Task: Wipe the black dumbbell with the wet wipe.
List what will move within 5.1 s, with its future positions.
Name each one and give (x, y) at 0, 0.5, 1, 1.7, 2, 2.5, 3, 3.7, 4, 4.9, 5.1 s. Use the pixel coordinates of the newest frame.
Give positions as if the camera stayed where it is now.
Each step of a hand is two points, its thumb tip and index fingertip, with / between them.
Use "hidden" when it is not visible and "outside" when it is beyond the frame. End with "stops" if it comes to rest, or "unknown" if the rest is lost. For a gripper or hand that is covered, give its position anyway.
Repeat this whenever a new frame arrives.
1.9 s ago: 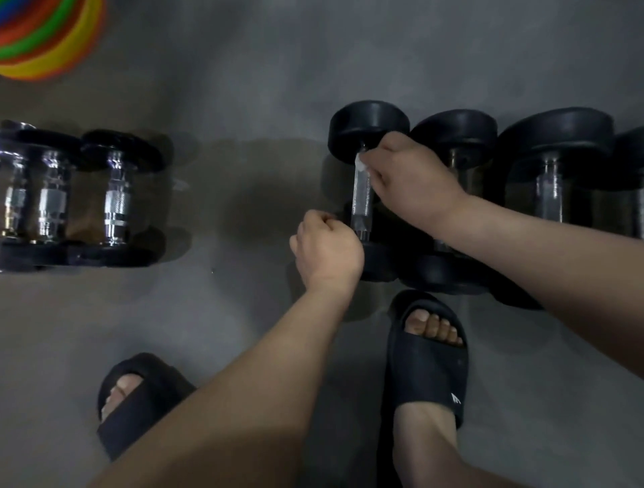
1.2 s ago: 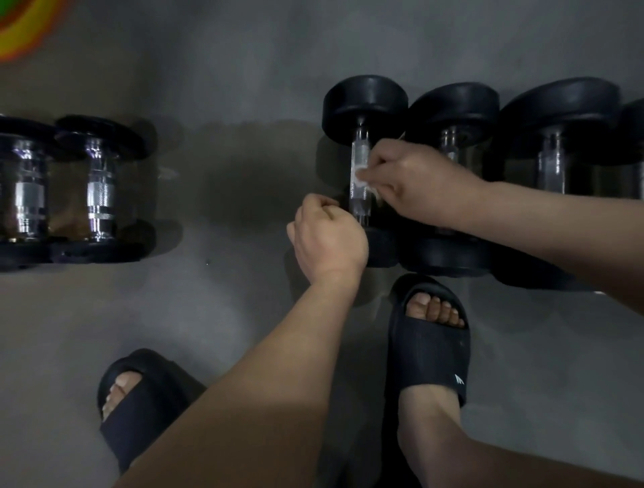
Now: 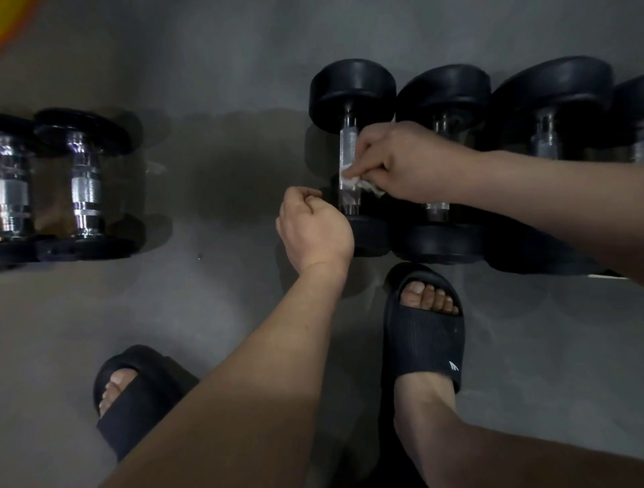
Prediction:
small black dumbbell: (349, 160) (337, 160) (322, 161) (324, 161) stops
white wet wipe: (360, 182) (337, 206) (327, 178) (326, 168) (323, 148) (319, 144) (328, 145) (335, 139) (339, 149) (331, 123) (323, 182)
left hand: (308, 206)/(319, 197) (287, 208)/(296, 199) (272, 212)/(285, 203) (274, 208)/(287, 200) (275, 208)/(290, 199) stops
right hand: (356, 176)/(342, 177) (349, 211)/(330, 212) (321, 171)/(313, 171) (317, 170)/(315, 168) (323, 155)/(326, 154) (319, 148)/(329, 146) (334, 146)/(322, 136) (343, 136)/(330, 128) (352, 141)/(340, 140) (336, 131)/(333, 133) (335, 185)/(329, 186)

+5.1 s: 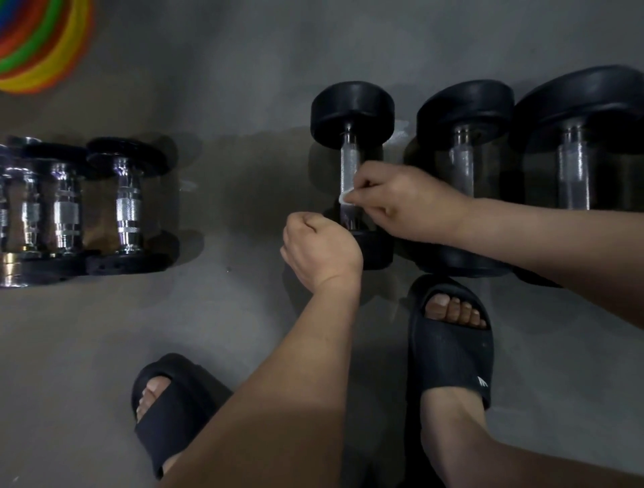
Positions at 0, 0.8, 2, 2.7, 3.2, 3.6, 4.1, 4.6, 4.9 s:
small black dumbbell: (350, 176) (332, 177) (320, 175) (322, 174) (319, 174) (319, 174) (320, 175) (310, 177) (310, 176)
white wet wipe: (346, 197) (329, 219) (316, 190) (325, 149) (316, 181) (317, 183) (320, 144) (305, 195) (307, 205)
left hand: (302, 223)/(318, 215) (278, 223)/(288, 222) (272, 210)/(283, 211) (284, 211)/(294, 205) (279, 211)/(290, 207) (277, 211)/(288, 207) (277, 213)/(289, 208) (262, 218)/(272, 209) (263, 216)/(273, 208)
right hand: (358, 200)/(352, 201) (339, 219)/(325, 218) (321, 195)/(321, 200) (327, 149)/(340, 161) (319, 176)/(324, 187) (322, 187)/(323, 189) (326, 144)/(334, 155) (306, 199)/(308, 204) (312, 210)/(313, 214)

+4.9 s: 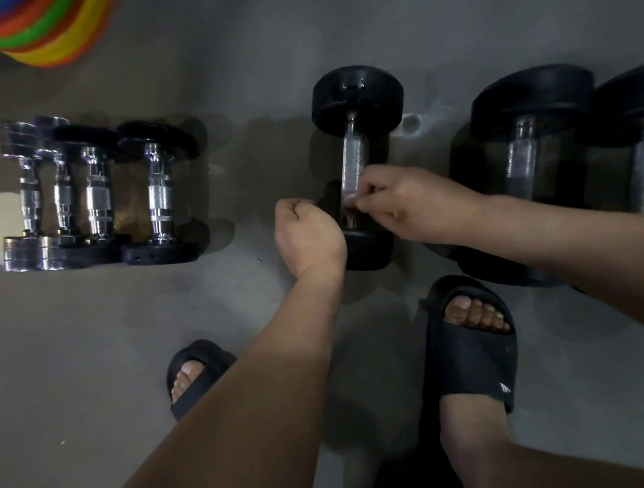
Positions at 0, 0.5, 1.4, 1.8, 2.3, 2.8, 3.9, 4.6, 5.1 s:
small black dumbbell: (353, 169) (347, 169) (334, 168) (334, 169) (333, 170) (342, 172) (336, 172) (327, 171) (323, 172)
white wet wipe: (350, 202) (347, 188) (330, 192) (333, 170) (334, 137) (341, 138) (333, 151) (325, 150) (320, 183)
left hand: (301, 211)/(311, 202) (291, 211)/(304, 208) (281, 215)/(298, 210) (281, 215)/(298, 209) (287, 218)/(305, 216) (298, 213)/(320, 214) (315, 219)/(323, 217) (290, 216)/(311, 217) (266, 213)/(292, 217)
right hand: (357, 209)/(355, 212) (350, 191)/(348, 192) (341, 198)/(329, 195) (339, 174)/(333, 173) (342, 140)/(337, 138) (347, 143)/(347, 143) (338, 156)/(334, 148) (333, 155)/(326, 151) (326, 187)/(322, 187)

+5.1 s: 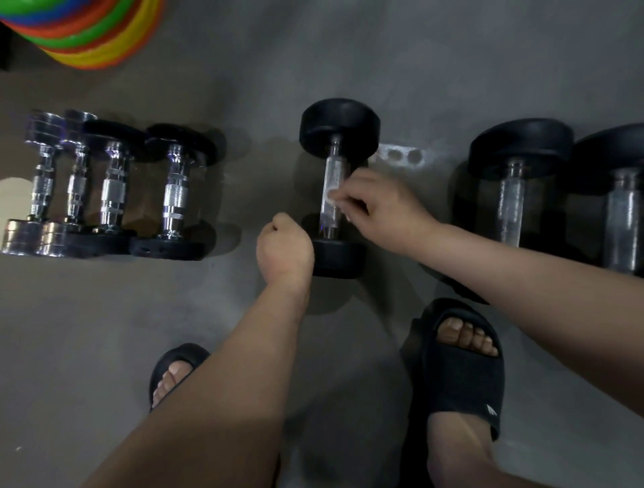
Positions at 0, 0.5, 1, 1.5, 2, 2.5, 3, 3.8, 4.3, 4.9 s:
small black dumbbell: (333, 189) (316, 189) (306, 191) (306, 191) (300, 189) (297, 188) (297, 188) (296, 187) stops
white wet wipe: (332, 196) (312, 227) (317, 109) (315, 176) (305, 167) (294, 176) (302, 167) (295, 177) (294, 169) (289, 203)
left hand: (278, 220)/(301, 226) (285, 251)/(273, 232) (169, 211)/(192, 221) (230, 257)/(227, 258) (277, 267)/(267, 233) (267, 262)/(258, 230) (267, 259)/(256, 236) (269, 260)/(257, 237) (268, 260)/(257, 235) (257, 258)/(251, 234)
right hand: (337, 201)/(334, 200) (321, 231)/(316, 232) (323, 150)/(327, 125) (323, 175)/(316, 168) (305, 174)/(305, 161) (300, 179)/(293, 164) (301, 169)/(307, 168) (299, 173)/(308, 179) (295, 168)/(295, 167) (286, 201)/(286, 199)

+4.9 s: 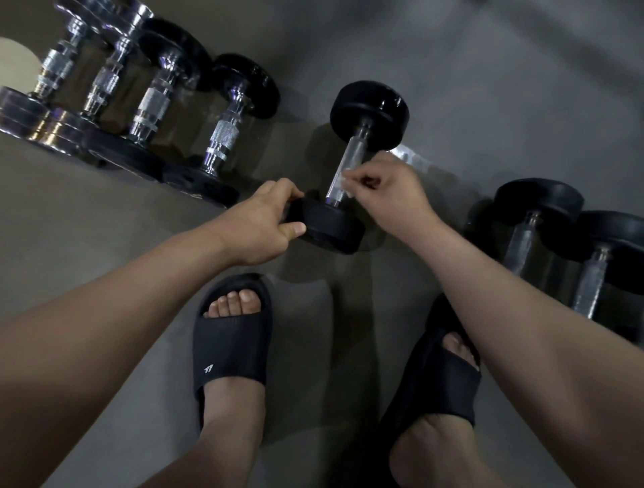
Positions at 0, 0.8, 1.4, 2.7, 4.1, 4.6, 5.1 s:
white wet wipe: (345, 183) (345, 183) (341, 175) (351, 134) (345, 125) (338, 172) (350, 150)
left hand: (304, 225)/(301, 200) (302, 225)/(301, 199) (288, 219)/(304, 185) (309, 219)/(299, 186) (323, 225)/(306, 185) (306, 219)/(296, 185) (310, 221)/(298, 185)
right hand: (344, 180)/(344, 178) (345, 182)/(344, 174) (340, 178)/(340, 171) (351, 128)/(351, 134) (346, 122)/(348, 129) (336, 164)/(344, 175) (347, 139)/(358, 150)

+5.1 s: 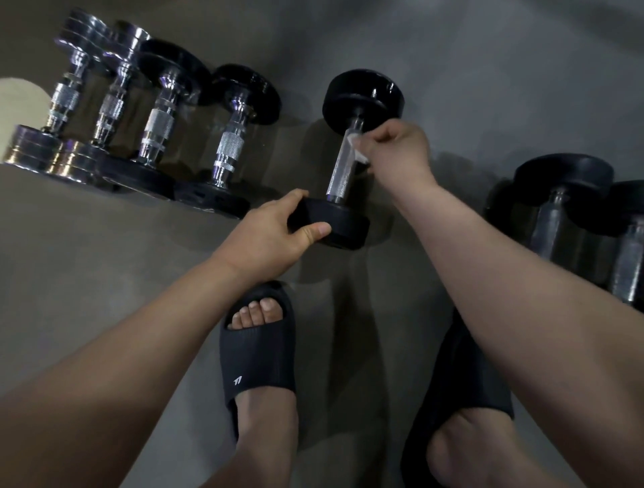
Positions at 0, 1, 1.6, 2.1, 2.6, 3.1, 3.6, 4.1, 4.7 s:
small black dumbbell: (345, 161) (346, 160) (345, 160) (342, 158) (331, 153) (324, 149) (322, 147) (315, 145) (309, 142)
white wet wipe: (357, 147) (354, 145) (347, 153) (344, 149) (322, 176) (310, 179) (318, 166) (325, 130) (313, 124)
left hand: (323, 223)/(308, 188) (324, 223)/(309, 189) (322, 221)/(310, 187) (315, 222)/(304, 191) (285, 214)/(285, 187) (294, 201)/(272, 185) (302, 197)/(269, 187) (288, 189)/(275, 186) (294, 190)/(265, 187)
right hand: (353, 136)/(365, 146) (372, 150)/(368, 148) (349, 151)/(349, 146) (346, 151)/(346, 152) (325, 178)/(321, 171) (312, 178)/(311, 171) (316, 170)/(316, 163) (325, 127)/(326, 134) (314, 124)/(313, 126)

